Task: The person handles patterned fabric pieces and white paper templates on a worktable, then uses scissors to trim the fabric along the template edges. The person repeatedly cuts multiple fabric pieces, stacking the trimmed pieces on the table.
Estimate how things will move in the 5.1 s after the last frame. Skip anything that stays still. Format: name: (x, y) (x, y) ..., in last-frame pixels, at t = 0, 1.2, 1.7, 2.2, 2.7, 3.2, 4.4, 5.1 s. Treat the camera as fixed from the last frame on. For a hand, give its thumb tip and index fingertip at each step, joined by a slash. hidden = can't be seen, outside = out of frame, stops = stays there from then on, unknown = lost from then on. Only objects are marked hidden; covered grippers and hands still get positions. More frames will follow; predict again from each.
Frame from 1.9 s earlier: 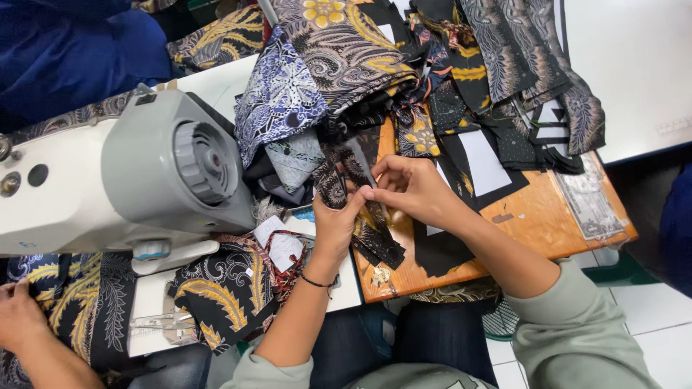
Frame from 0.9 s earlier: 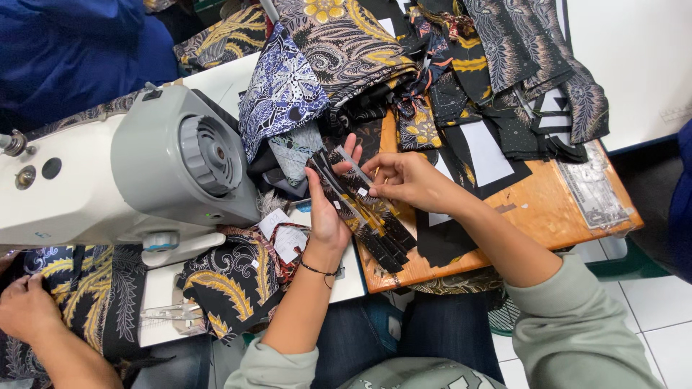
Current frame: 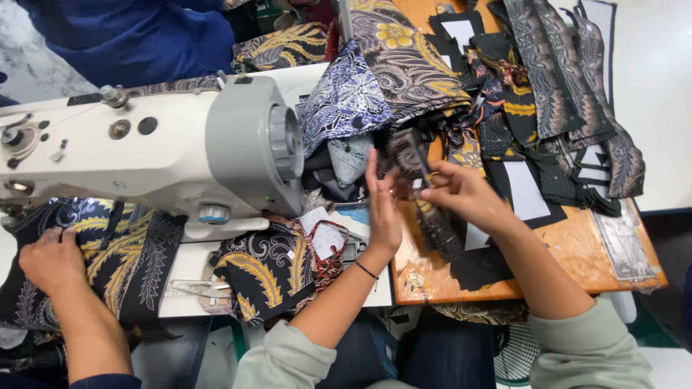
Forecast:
narrow dark batik strips with white stickers: (422, 192) (355, 103) (357, 106) (357, 106) (357, 106) (357, 106) (355, 106) (345, 91)
left hand: (379, 181)/(374, 151) (427, 199)/(439, 196) (427, 199)/(439, 197) (429, 205)/(436, 202) (433, 203)/(440, 200) (436, 205)/(443, 204) (433, 208)/(441, 206) (436, 211)/(434, 207)
right hand: (425, 195)/(417, 174) (364, 97)/(358, 76) (484, 129)/(484, 113) (520, 144)/(523, 135) (520, 150)/(523, 141) (523, 149)/(524, 140) (352, 140)/(361, 109) (346, 114)/(344, 86)

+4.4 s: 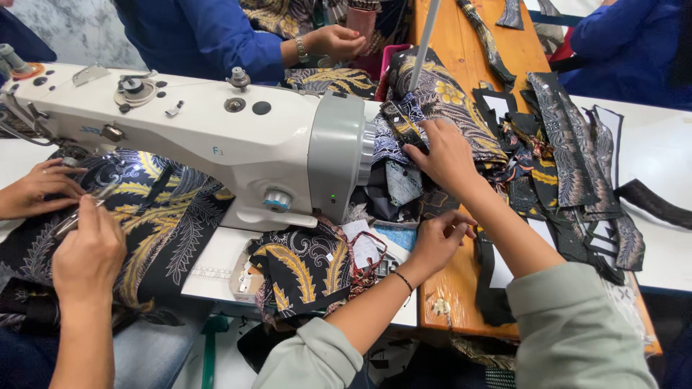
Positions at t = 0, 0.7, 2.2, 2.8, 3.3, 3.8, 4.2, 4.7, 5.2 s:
narrow dark batik strips with white stickers: (403, 128) (389, 116) hidden hidden hidden hidden hidden hidden hidden
long gray batik collar piece: (589, 151) (589, 151) (589, 151) (589, 151) (579, 170) (571, 174) (580, 158) (589, 157) (587, 149)
left hand: (466, 223)/(473, 223) (467, 228)/(464, 225) (467, 228)/(472, 230) (468, 226)/(473, 228) (470, 229)/(475, 231) (513, 275)/(519, 267) (572, 258)/(585, 244) (569, 262)/(575, 252) (616, 328)/(618, 314)
right hand: (408, 149)/(422, 125) (394, 132)/(397, 109) (552, 197)/(553, 191) (615, 195)/(613, 189) (570, 233)/(607, 203) (598, 230)/(596, 208) (574, 239)/(599, 216) (612, 230)/(612, 217) (586, 197)/(596, 202)

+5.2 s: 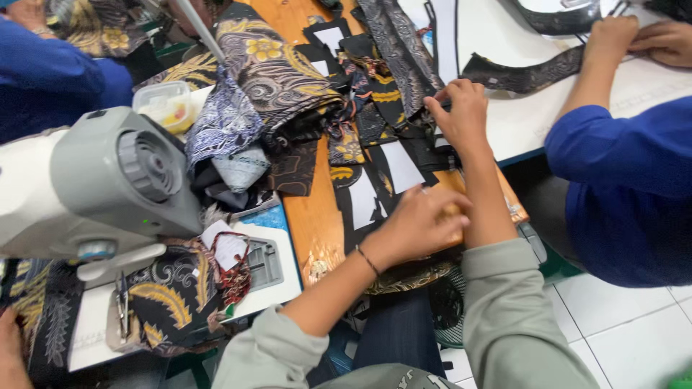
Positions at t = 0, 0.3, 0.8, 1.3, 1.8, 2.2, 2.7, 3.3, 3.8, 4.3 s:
long gray batik collar piece: (416, 52) (408, 40) (410, 34) stops
left hand: (463, 220)/(464, 205) (378, 370)/(403, 368) outside unknown
right hand: (425, 102)/(438, 101) (397, 110)/(408, 102) (383, 123)/(389, 112) (389, 124)/(395, 118) (394, 127)/(397, 122) (400, 129)/(404, 125) (412, 112)/(413, 108) (404, 95)/(399, 92) (376, 147)/(405, 116) (313, 238)/(311, 207)

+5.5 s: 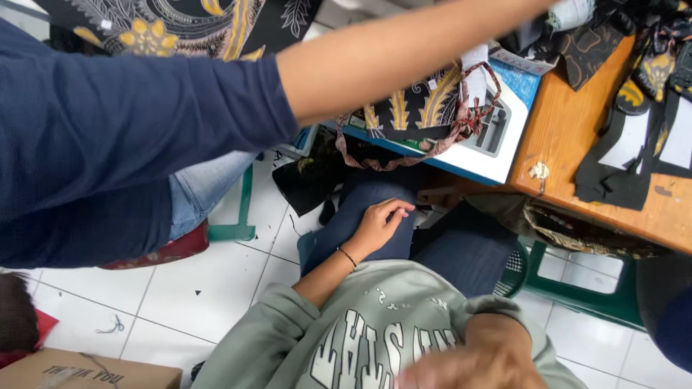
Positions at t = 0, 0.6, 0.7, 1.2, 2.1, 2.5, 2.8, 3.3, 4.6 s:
large black and gold batik panel: (308, 180) (308, 180) (308, 180) (308, 180) hidden hidden hidden (363, 246) (407, 221)
left hand: (402, 211)/(410, 209) (405, 232)/(412, 223) (401, 241)/(407, 224) (381, 246)/(357, 201) outside outside (316, 107)/(318, 101) (408, 294)/(431, 263) (419, 192)/(409, 182)
right hand: (516, 334)/(461, 305) outside/(483, 302) (556, 369)/(529, 261) (559, 172)/(548, 159) (524, 123)/(527, 112) (527, 136)/(531, 127) (528, 105)/(526, 100) (407, 202)/(404, 187) (551, 188)/(525, 147)

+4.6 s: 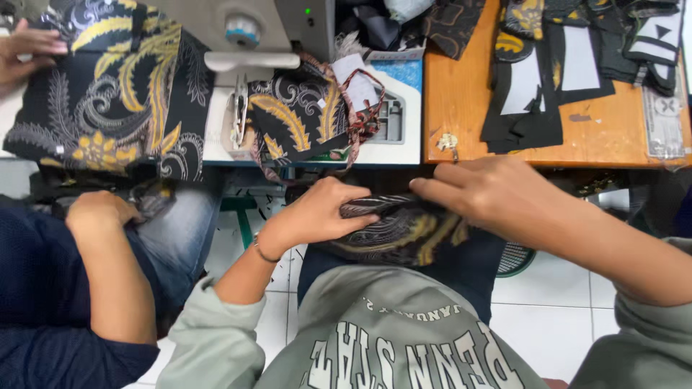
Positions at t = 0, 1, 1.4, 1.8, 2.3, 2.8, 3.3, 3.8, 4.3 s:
large black and gold batik panel: (395, 229) (200, 249) (196, 273) (258, 224) (306, 219) (195, 257) (314, 242) (372, 176) (367, 188)
left hand: (363, 226)/(354, 218) (18, 382)/(53, 310) (225, 122)/(219, 106) (220, 120)/(221, 118) (87, 226)/(95, 217) outside (162, 262)/(141, 240) (403, 229)/(402, 210) (377, 241)/(385, 220)
right hand: (457, 200)/(419, 174) (342, 265)/(324, 229) (359, 258)/(358, 223) (406, 200)/(419, 166) (451, 135)/(531, 73) (341, 149)/(338, 139) (435, 144)/(434, 123) (499, 221)/(501, 213) (439, 215)/(439, 208)

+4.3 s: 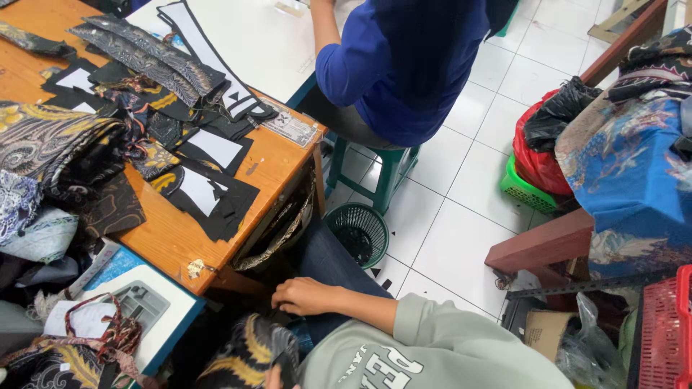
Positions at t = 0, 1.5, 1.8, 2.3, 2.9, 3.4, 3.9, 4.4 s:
large black and gold batik panel: (251, 354) (265, 346) (269, 343) (268, 349) (268, 349) (268, 349) (268, 349) (235, 352)
left hand: (307, 366)/(291, 348) (215, 326)/(188, 330) (223, 335)/(191, 345) (259, 372)/(235, 367) (243, 369)/(222, 363) (246, 364)/(228, 359) (249, 369)/(223, 359) (142, 310)/(125, 299)
right hand: (284, 307)/(278, 304) (270, 260)/(265, 241) (280, 254)/(276, 241) (307, 288)/(295, 273) (298, 292)/(289, 283) (304, 289)/(294, 282) (301, 287)/(293, 280) (256, 276)/(244, 276)

